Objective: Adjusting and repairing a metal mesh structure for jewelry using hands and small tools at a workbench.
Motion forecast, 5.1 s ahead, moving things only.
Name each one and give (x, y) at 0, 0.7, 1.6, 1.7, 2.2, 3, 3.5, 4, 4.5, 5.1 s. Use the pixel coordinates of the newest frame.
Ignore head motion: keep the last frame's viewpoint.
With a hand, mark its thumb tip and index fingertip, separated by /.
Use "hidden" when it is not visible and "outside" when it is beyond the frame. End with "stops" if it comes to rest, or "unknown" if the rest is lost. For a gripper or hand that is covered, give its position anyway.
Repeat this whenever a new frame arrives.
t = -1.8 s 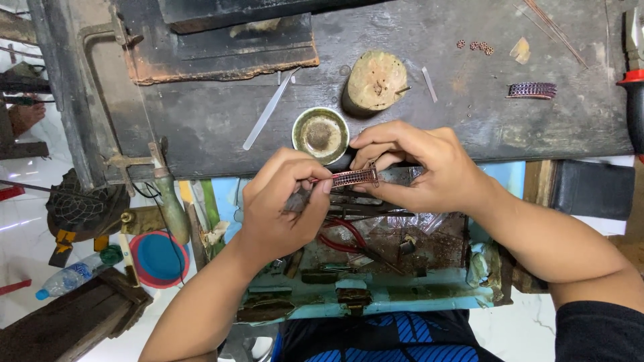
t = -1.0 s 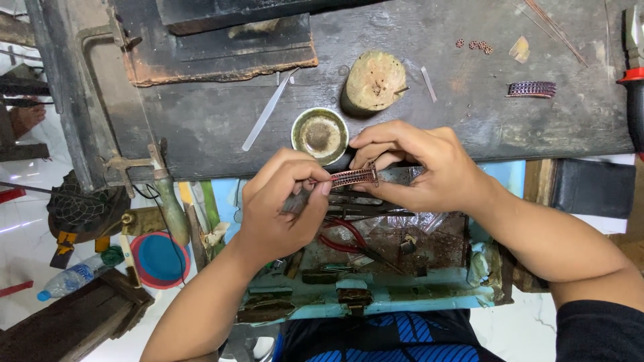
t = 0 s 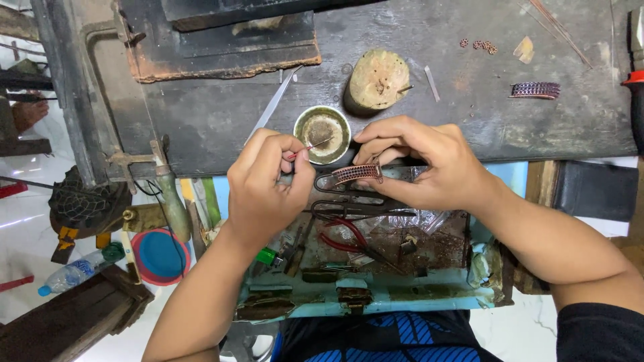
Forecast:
thin copper wire rod: (310, 147) (318, 182) (324, 180) (324, 180) (326, 182) hidden hidden hidden hidden (313, 168)
left hand: (298, 150)/(301, 157) (317, 184)/(318, 184) (328, 183)/(330, 180) (327, 183)/(330, 180) (328, 186)/(331, 181) (329, 188)/(332, 183) (329, 189)/(332, 184) (329, 188)/(332, 183) (326, 184)/(331, 180) (296, 163)/(298, 169)

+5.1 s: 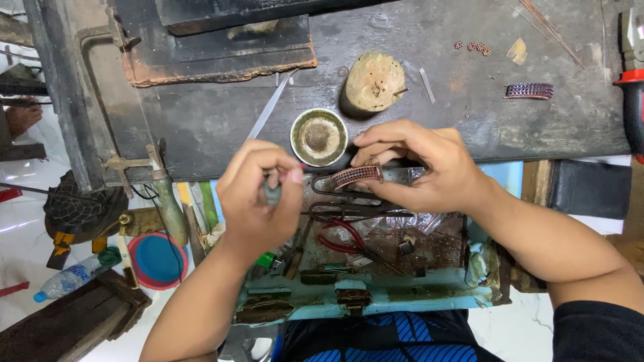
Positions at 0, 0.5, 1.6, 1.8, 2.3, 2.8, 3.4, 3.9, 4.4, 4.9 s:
curved copper mesh band: (357, 174) (369, 171) (381, 138) (376, 145) (375, 149) (378, 154) (379, 161) stops
thin copper wire rod: (310, 171) (307, 145) (311, 148) (308, 150) (305, 150) (309, 174) (326, 177) stops
left hand: (293, 166)/(295, 172) (293, 151)/(295, 153) (296, 152)/(297, 159) (297, 153)/(298, 159) (294, 155)/(294, 163) (292, 182)/(295, 184) (308, 190)/(307, 183) stops
right hand: (359, 187)/(358, 142) (369, 183)/(377, 137) (368, 151)/(372, 126) (375, 142)/(374, 121) (375, 156)/(381, 124) (382, 165)/(395, 115) (382, 177)/(396, 129) (381, 180)/(396, 132) (380, 178)/(395, 132) (383, 176)/(402, 131)

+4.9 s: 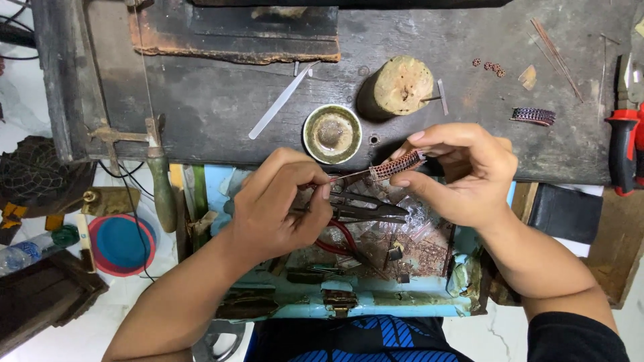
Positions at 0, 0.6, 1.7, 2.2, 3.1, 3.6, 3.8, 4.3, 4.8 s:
thin copper wire rod: (345, 177) (317, 156) (322, 148) (328, 164) (349, 170) stops
left hand: (327, 188)/(326, 183) (305, 153)/(304, 155) (309, 152)/(308, 156) (312, 163)/(313, 174) (328, 178)/(328, 177) (331, 179)/(330, 174) (332, 179)/(331, 174) (331, 181)/(331, 174) (330, 184)/(329, 176)
right hand: (395, 181)/(420, 139) (393, 170)/(421, 144) (387, 168)/(411, 150) (389, 173)/(414, 156) (388, 177)/(410, 161) stops

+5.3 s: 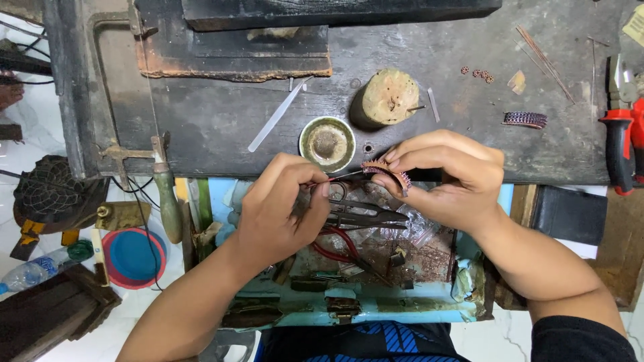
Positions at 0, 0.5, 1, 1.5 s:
thin copper wire rod: (341, 177) (340, 176) (341, 176) (318, 158)
left hand: (324, 186)/(324, 184) (323, 188)/(323, 183) (323, 189)/(322, 182) (302, 162)/(305, 166)

